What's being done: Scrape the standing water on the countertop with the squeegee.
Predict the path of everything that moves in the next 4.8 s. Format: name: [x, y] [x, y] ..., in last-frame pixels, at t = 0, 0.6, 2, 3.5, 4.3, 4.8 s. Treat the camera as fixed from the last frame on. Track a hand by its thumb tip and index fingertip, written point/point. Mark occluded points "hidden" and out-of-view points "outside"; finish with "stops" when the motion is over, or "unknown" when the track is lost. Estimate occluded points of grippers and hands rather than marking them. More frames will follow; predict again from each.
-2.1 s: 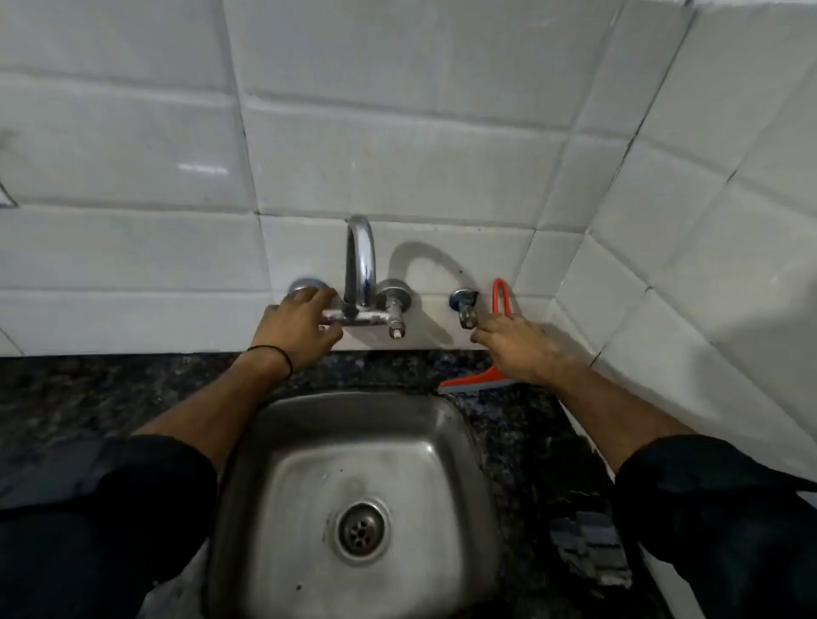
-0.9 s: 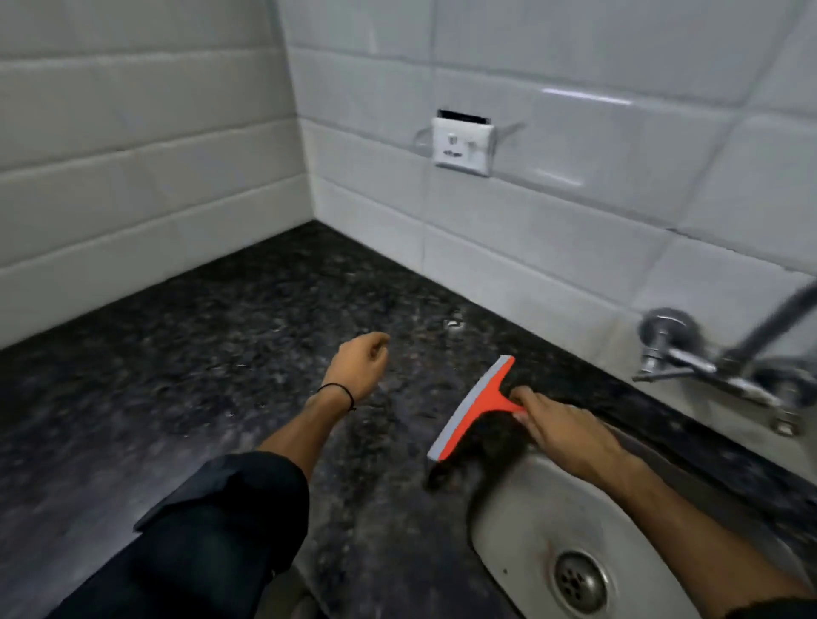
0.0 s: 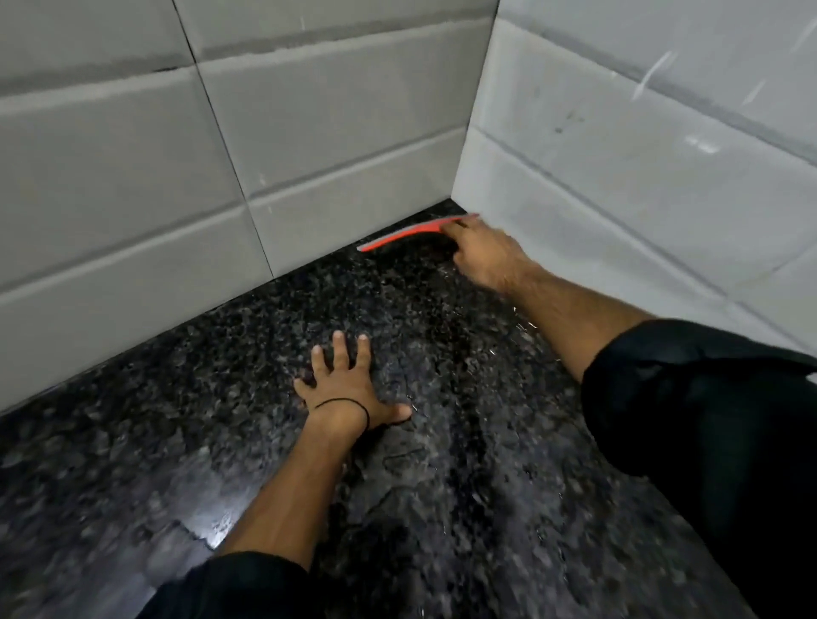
red squeegee with grey blade: [431, 227] [455, 258] [381, 327] outside outside [311, 538]
left hand: [411, 411]/[361, 334] [413, 408]/[364, 330] [346, 469]/[301, 405] outside outside outside
right hand: [463, 256]/[446, 230] [486, 263]/[481, 255] [413, 335]/[403, 321] outside outside/[562, 588] [374, 570]/[327, 541]

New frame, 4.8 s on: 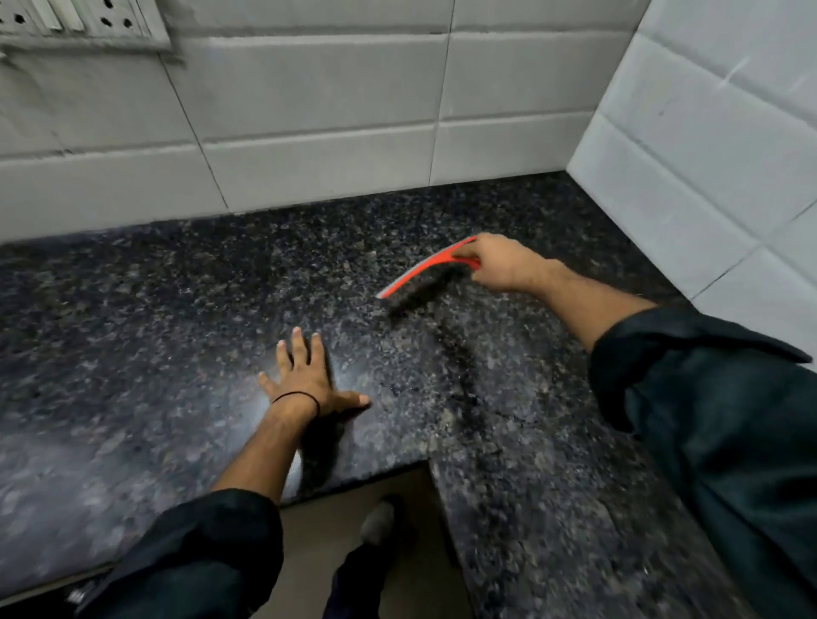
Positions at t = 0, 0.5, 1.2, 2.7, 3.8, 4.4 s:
red squeegee with grey blade: [446, 257] [407, 237] [620, 345] [676, 367] outside [776, 479]
left hand: [370, 402]/[316, 335] [369, 401]/[320, 327] [372, 401]/[328, 343] [548, 463]/[511, 386] [549, 472]/[515, 383] [540, 494]/[491, 418]
right hand: [472, 278]/[448, 270] [435, 240]/[423, 237] [667, 370]/[617, 351] [743, 406]/[690, 373] outside outside/[769, 483]

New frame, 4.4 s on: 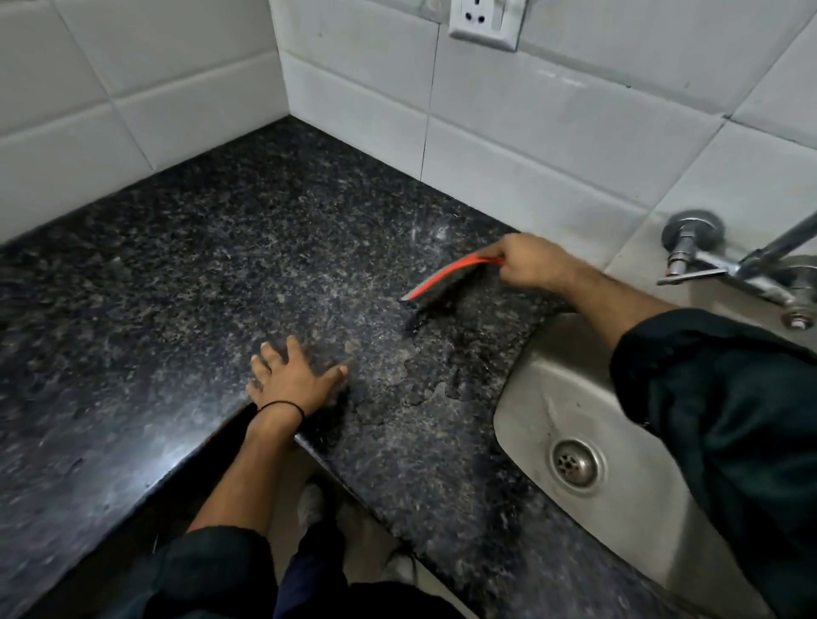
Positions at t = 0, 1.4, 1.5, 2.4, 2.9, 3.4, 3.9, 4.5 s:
red squeegee with grey blade: [470, 260] [495, 314] [461, 285] [578, 341] [481, 231] [505, 271] [544, 346] [287, 371]
left hand: [346, 366]/[289, 336] [380, 398]/[337, 342] [380, 400]/[337, 341] [437, 378]/[394, 319] [448, 387]/[412, 321] [448, 388]/[412, 320] [403, 359]/[385, 325] [228, 455]/[218, 392]
right hand: [501, 275]/[471, 266] [551, 295]/[500, 299] [516, 273]/[470, 272] [604, 345]/[586, 333] [509, 251]/[484, 241] [528, 286]/[522, 276] [588, 364]/[537, 340] [326, 358]/[305, 359]

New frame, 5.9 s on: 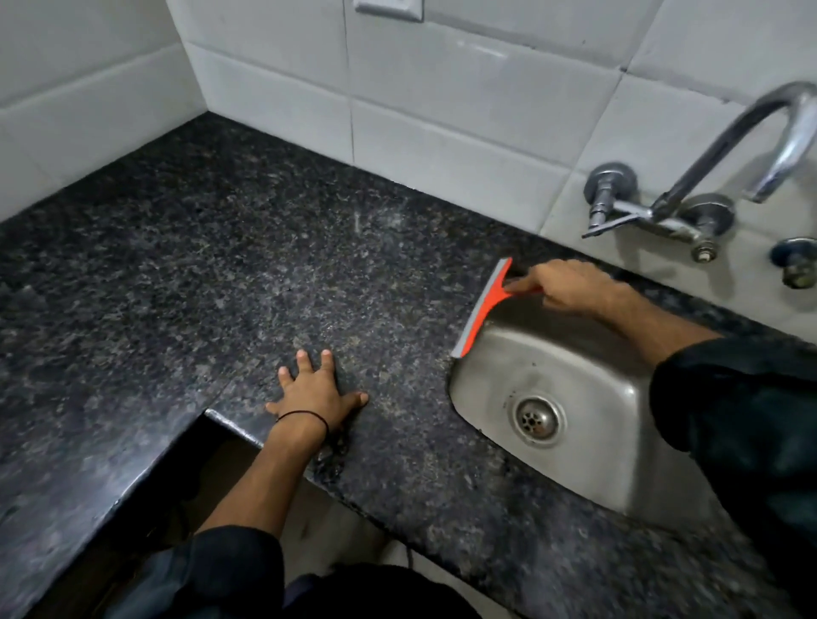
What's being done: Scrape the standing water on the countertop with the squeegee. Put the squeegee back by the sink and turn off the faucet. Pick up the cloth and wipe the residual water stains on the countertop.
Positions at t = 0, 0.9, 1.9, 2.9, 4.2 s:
red squeegee with grey blade: [495, 295] [565, 401] [787, 358] stops
dark checked cloth: hidden outside outside outside [666, 387]
left hand: [368, 394]/[325, 347] [423, 406]/[428, 395] [720, 291]/[734, 256] [696, 287]/[714, 227] [555, 374]/[556, 378]
right hand: [540, 298]/[505, 289] [587, 427]/[578, 415] outside outside [673, 390]/[682, 356]

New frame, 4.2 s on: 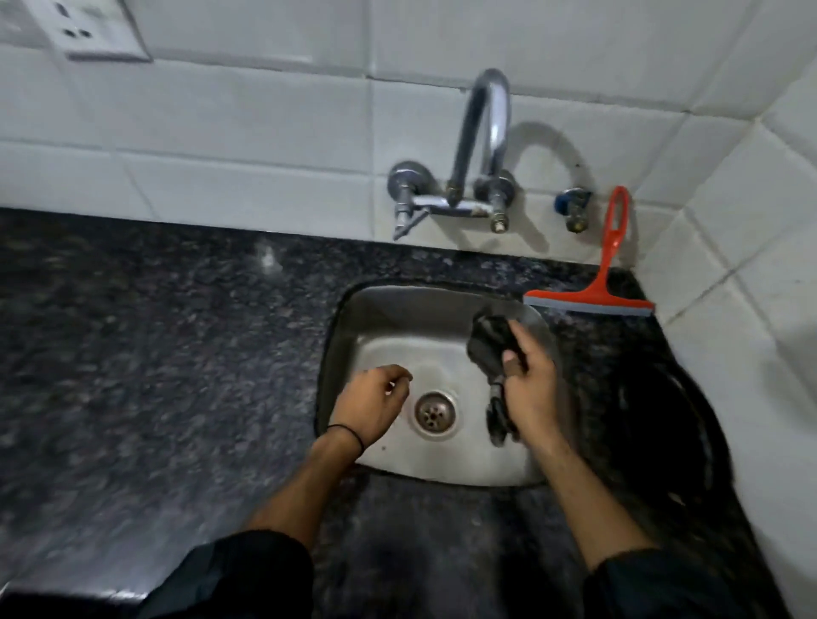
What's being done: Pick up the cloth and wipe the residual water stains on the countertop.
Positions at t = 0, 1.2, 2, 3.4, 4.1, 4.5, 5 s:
dark checked cloth: [493, 361] outside outside outside outside outside [22, 373]
left hand: [406, 381]/[412, 382] outside outside outside outside outside outside
right hand: [508, 357]/[506, 323] outside outside outside outside outside [43, 385]/[53, 353]

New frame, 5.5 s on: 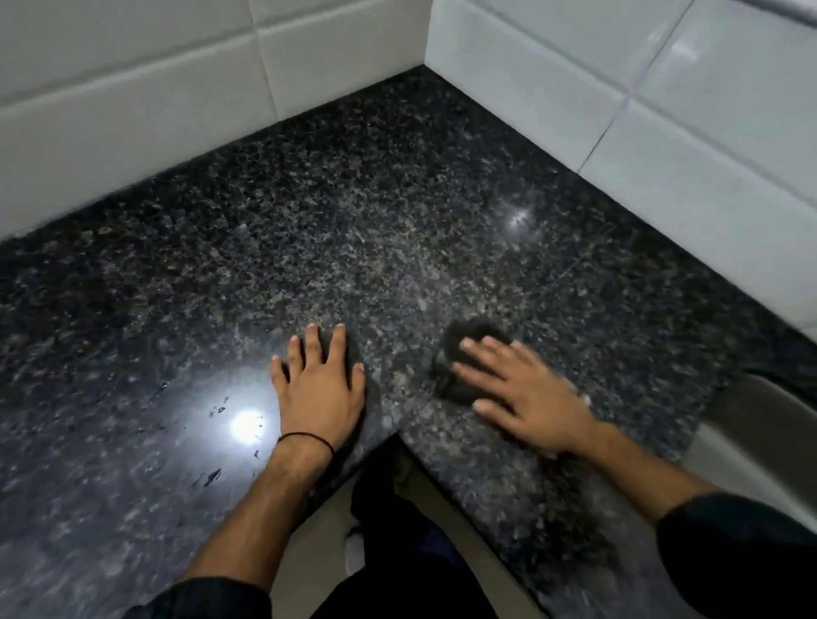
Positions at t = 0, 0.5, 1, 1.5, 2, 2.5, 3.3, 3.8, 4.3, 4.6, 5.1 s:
dark checked cloth: [488, 368] [462, 267] [450, 158] [456, 136] [550, 190] [539, 300] [608, 394] [628, 466] [633, 443] [582, 381] [634, 273]
left hand: [358, 361]/[337, 323] [395, 252]/[384, 223] [412, 220]/[394, 188] [412, 217]/[390, 185] [411, 232]/[392, 189] [410, 298]/[406, 266] [401, 387]/[396, 345] [442, 432]/[439, 384] [446, 427]/[442, 384] [494, 385]/[492, 349] [524, 275]/[519, 247]
right hand: [477, 403]/[458, 364] [445, 287]/[436, 254] [424, 158]/[430, 140] [435, 131]/[440, 118] [533, 192]/[538, 172] [526, 316]/[521, 283] [580, 389]/[598, 359] [608, 473]/[612, 427] [617, 455]/[617, 411] [553, 385]/[563, 348] [611, 256]/[627, 239]

